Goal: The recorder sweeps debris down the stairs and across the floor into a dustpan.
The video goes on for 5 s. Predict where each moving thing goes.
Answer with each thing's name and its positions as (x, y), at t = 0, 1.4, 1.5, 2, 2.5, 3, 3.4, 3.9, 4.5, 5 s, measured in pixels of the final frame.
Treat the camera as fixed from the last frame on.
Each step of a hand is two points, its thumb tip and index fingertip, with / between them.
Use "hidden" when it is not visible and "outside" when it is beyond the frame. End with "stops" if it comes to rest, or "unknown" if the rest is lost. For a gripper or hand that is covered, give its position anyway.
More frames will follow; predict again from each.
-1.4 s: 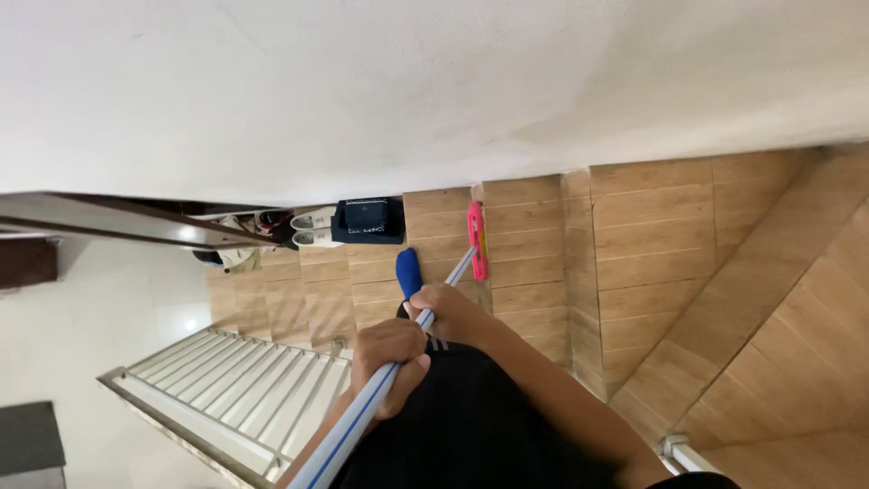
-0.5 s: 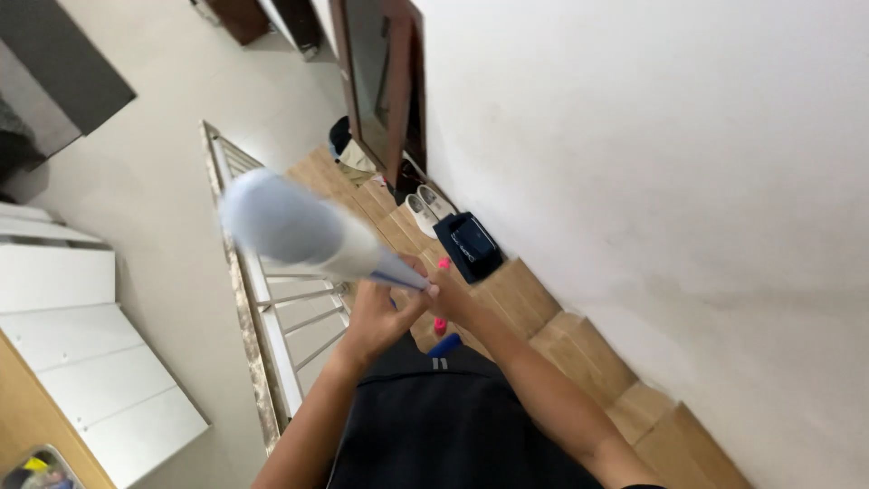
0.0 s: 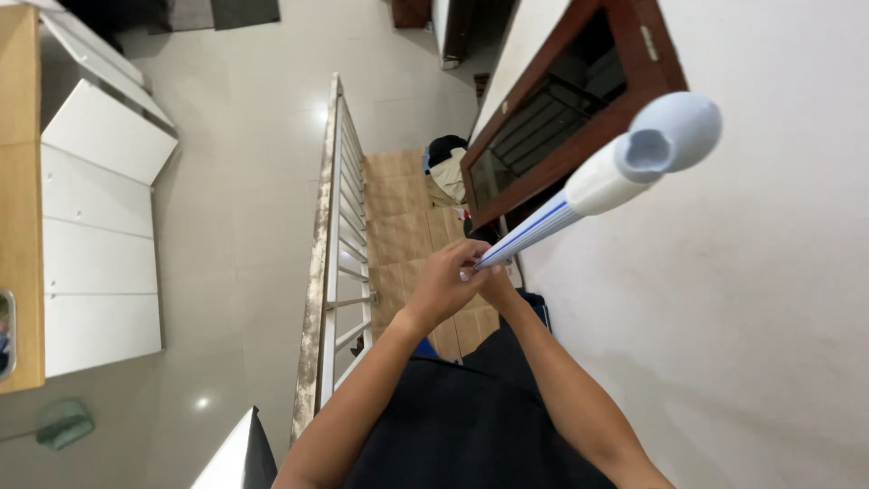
pink broom with blue handle: (494, 257) (414, 63) (408, 58) (403, 38) (370, 6) outside outside (221, 23) (157, 107) (127, 198)
left hand: (496, 269)/(493, 251) (405, 53)/(404, 45) (398, 47)/(396, 39) (394, 24)/(394, 20) outside outside outside (230, 38)/(223, 40) (181, 110)/(177, 118) (155, 195)/(151, 205)
right hand: (457, 268)/(460, 258) (394, 79)/(392, 76) (391, 71)/(390, 69) (395, 59)/(396, 58) (367, 22)/(364, 22) (325, 9)/(321, 8) (287, 8)/(286, 10) (218, 30)/(223, 37) (159, 111)/(168, 114) (128, 201)/(139, 203)

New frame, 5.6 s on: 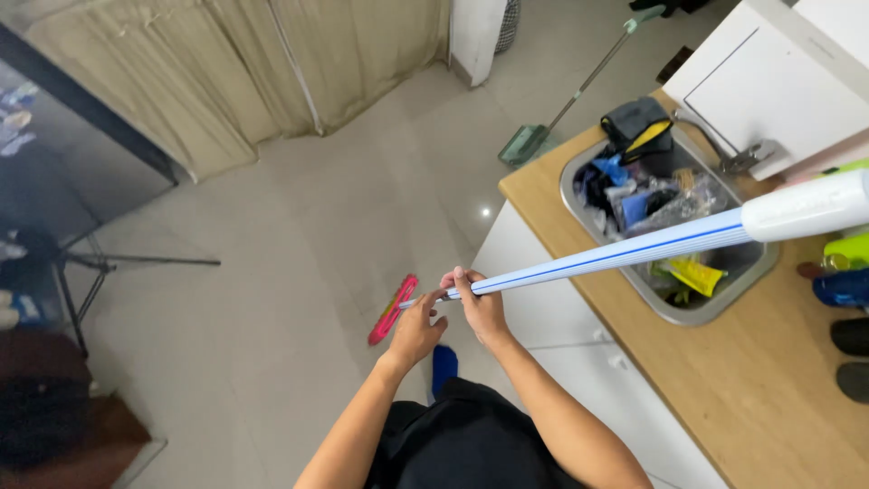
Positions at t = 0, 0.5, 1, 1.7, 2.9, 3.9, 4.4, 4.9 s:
pink broom with blue handle: (483, 287) (498, 99) (571, 48) (585, 59) (419, 81) (313, 269) outside outside
green long-handled dustpan: (530, 143) (530, 143) (530, 143) (530, 143) (432, 196) (372, 325) (399, 483) outside
left hand: (448, 323)/(444, 292) (463, 110)/(471, 96) (552, 26)/(562, 30) (606, 44)/(614, 59) (475, 73)/(478, 76) (392, 256)/(389, 263) outside outside
right hand: (458, 271)/(446, 280) (489, 72)/(479, 84) (573, 30)/(564, 39) (601, 48)/(589, 59) (439, 82)/(434, 85) (336, 277)/(336, 277) outside outside

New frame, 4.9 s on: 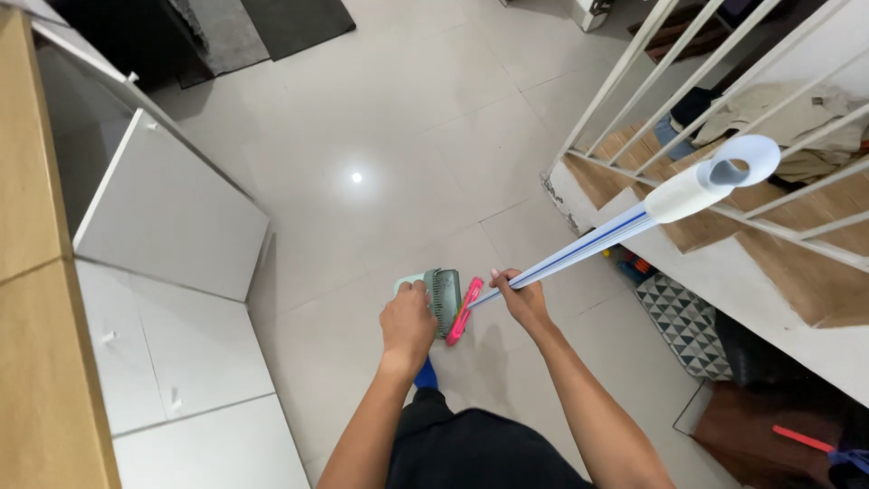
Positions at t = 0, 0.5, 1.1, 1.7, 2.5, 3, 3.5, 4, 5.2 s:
pink broom with blue handle: (519, 281) (519, 100) outside outside (595, 5) (581, 11) (571, 2) (567, 2) outside
green long-handled dustpan: (439, 299) (443, 194) (483, 99) (531, 64) (554, 69) (554, 74) (558, 75) (551, 82) (575, 55)
left hand: (420, 299)/(422, 294) (437, 93)/(441, 91) outside outside outside outside outside outside outside
right hand: (493, 273)/(493, 286) (497, 95)/(505, 112) outside outside outside/(603, 3) (575, 5)/(577, 16) outside/(574, 11) outside/(568, 10) outside

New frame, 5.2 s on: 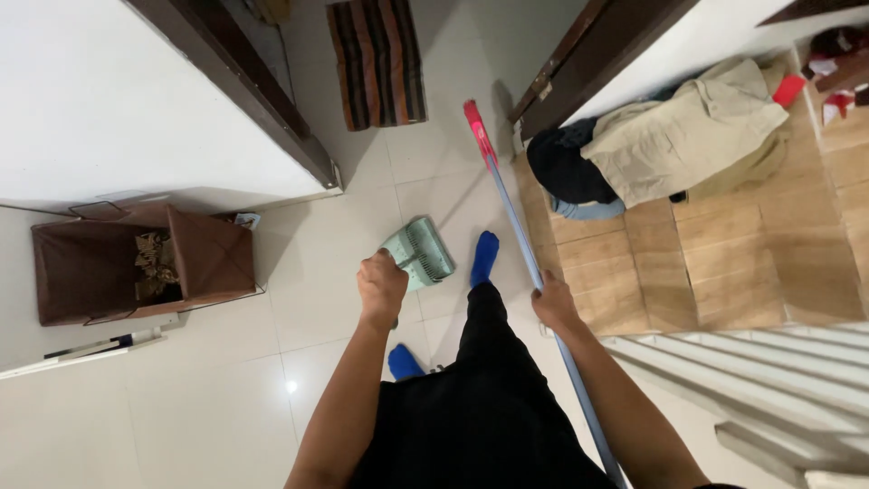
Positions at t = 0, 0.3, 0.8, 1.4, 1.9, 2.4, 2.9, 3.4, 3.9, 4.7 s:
pink broom with blue handle: (534, 269) (541, 160) (524, 214) (514, 234) (450, 220) (397, 273) (468, 312) (551, 364) (737, 371) outside
green long-handled dustpan: (415, 254) (416, 185) (413, 156) (394, 168) (284, 210) (247, 229) (344, 181) (553, 223) (650, 306) outside
left hand: (389, 268)/(393, 267) (393, 215)/(395, 216) (404, 181)/(405, 182) (384, 187)/(384, 184) (256, 244)/(263, 246) (236, 249)/(238, 247) (361, 218)/(361, 217) (540, 268)/(542, 269) (732, 282)/(733, 275) outside
right hand: (536, 289)/(542, 272) (542, 169)/(547, 158) (550, 227)/(540, 224) (526, 248)/(524, 242) (460, 235)/(464, 226) (412, 288)/(408, 276) (468, 344)/(476, 331) (566, 353)/(550, 344) (717, 348)/(717, 347) outside

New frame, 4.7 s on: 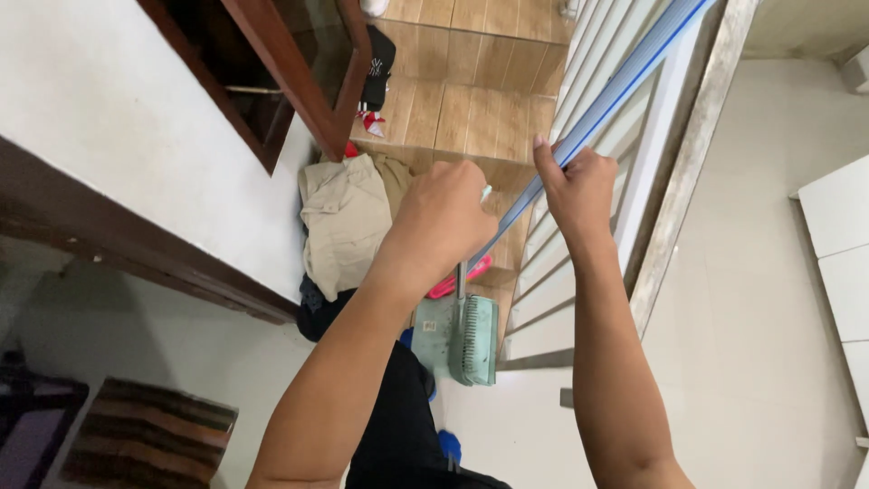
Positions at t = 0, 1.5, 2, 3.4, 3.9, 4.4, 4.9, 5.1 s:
pink broom with blue handle: (549, 168) outside outside outside outside outside outside outside
green long-handled dustpan: (458, 336) outside outside outside outside outside outside outside
left hand: (477, 207)/(467, 207) outside outside outside outside outside outside outside
right hand: (539, 138)/(553, 175) outside outside unknown

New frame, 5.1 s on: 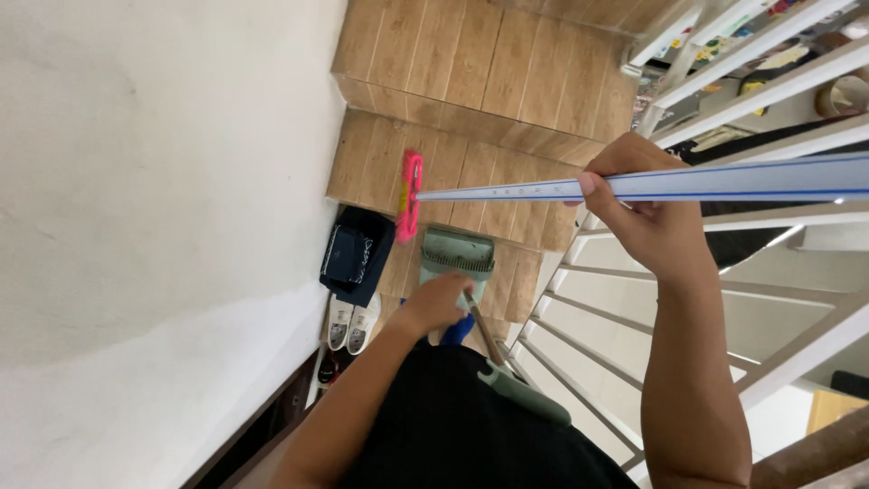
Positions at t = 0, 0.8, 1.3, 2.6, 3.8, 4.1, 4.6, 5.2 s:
pink broom with blue handle: (563, 190) (501, 175) (536, 204) (528, 198) (572, 204) (594, 228) (604, 195) (586, 237)
left hand: (465, 310)/(470, 288) (451, 175)/(450, 155) (496, 199)/(499, 182) (487, 197)/(489, 177) (517, 199)/(522, 180) (549, 224)/(554, 206) (564, 196)/(566, 176) (558, 239)/(566, 220)
right hand: (578, 181)/(584, 189) (528, 176)/(533, 172) (660, 221)/(646, 234) (700, 223)/(693, 234) (686, 220)/(676, 234) (744, 266)/(732, 283) (799, 242)/(791, 248) (747, 272)/(734, 282)

